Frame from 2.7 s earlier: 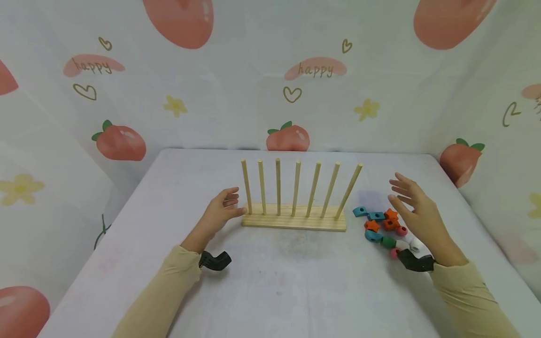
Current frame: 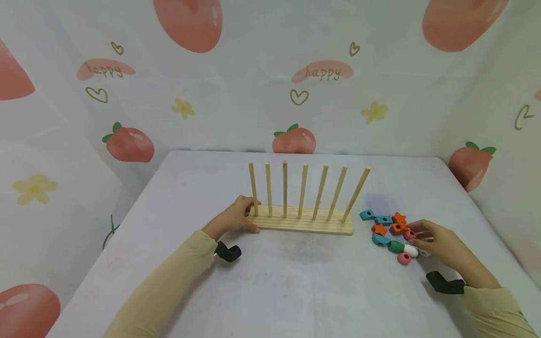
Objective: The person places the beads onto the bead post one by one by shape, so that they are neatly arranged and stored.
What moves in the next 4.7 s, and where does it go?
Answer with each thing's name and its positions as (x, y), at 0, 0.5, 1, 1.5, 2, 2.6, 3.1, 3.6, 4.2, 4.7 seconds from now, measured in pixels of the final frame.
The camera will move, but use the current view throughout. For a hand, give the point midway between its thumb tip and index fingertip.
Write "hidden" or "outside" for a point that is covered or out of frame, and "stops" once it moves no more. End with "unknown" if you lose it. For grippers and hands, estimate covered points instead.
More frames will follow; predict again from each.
pink round bead: (409, 235) (409, 235) (410, 235) (415, 229) (418, 192) (395, 160) (350, 148) (312, 134) (284, 148) (284, 158)
right hand: (408, 236) (408, 237) (408, 237) (413, 230) (413, 193) (392, 160) (345, 148) (308, 134) (280, 151) (279, 160)

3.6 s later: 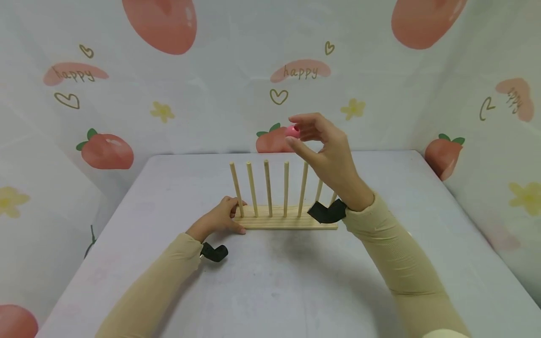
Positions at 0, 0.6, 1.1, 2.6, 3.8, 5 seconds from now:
pink round bead: (292, 132) (265, 147) (266, 157) (267, 161) (270, 215) (270, 215)
right hand: (286, 132) (260, 150) (260, 160) (259, 161) (288, 163) (382, 225)

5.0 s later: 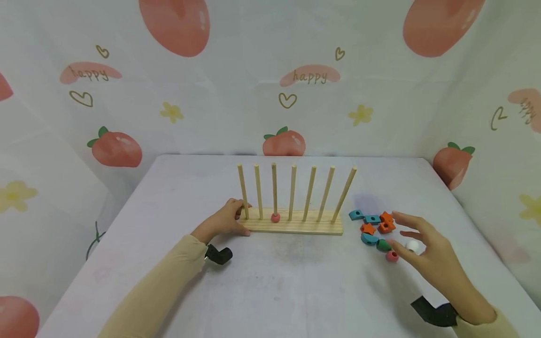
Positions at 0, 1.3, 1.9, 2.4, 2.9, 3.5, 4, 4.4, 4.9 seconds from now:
pink round bead: (391, 255) (391, 257) (390, 258) (387, 259) (370, 240) (343, 222) (330, 205) (319, 180) (292, 162)
right hand: (390, 231) (390, 258) (388, 260) (385, 262) (366, 243) (339, 226) (326, 210) (314, 184) (287, 164)

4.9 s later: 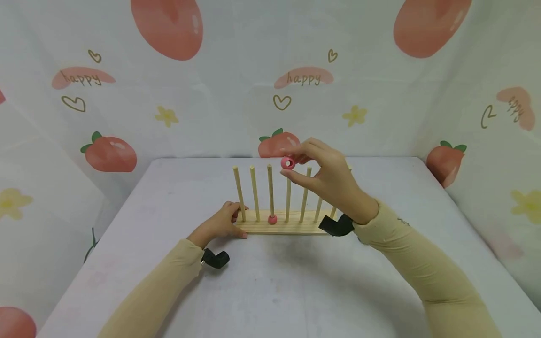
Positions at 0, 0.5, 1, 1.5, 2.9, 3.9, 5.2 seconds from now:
pink round bead: (287, 163) (275, 151) (270, 151) (268, 158) (269, 161) (272, 214) (272, 214)
right hand: (282, 166) (269, 156) (264, 153) (263, 161) (262, 165) (270, 156) (344, 201)

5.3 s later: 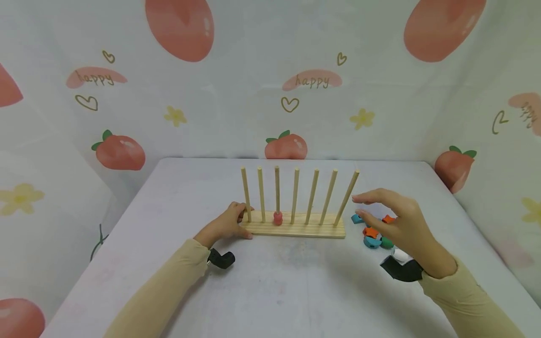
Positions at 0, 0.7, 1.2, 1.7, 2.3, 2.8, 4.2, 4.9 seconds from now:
blue semicircular bead: (372, 242) (372, 242) (372, 242) (371, 242) (370, 243) (369, 244) (354, 233) (348, 220)
right hand: (358, 210) (387, 232) (376, 244) (372, 247) (370, 249) (368, 248) (347, 235) (345, 220)

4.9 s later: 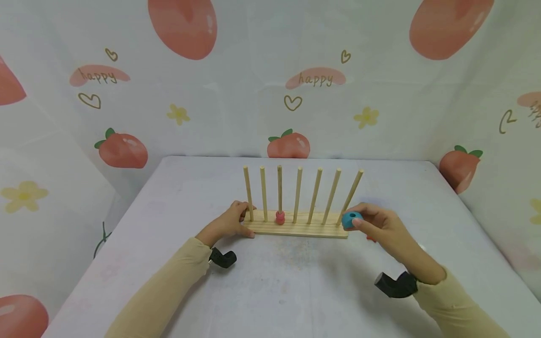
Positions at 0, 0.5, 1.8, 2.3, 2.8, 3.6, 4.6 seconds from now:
blue semicircular bead: (352, 221) (354, 194) (308, 156) (301, 159) (300, 163) (299, 166) (295, 221)
right hand: (348, 221) (353, 192) (308, 157) (300, 161) (298, 165) stops

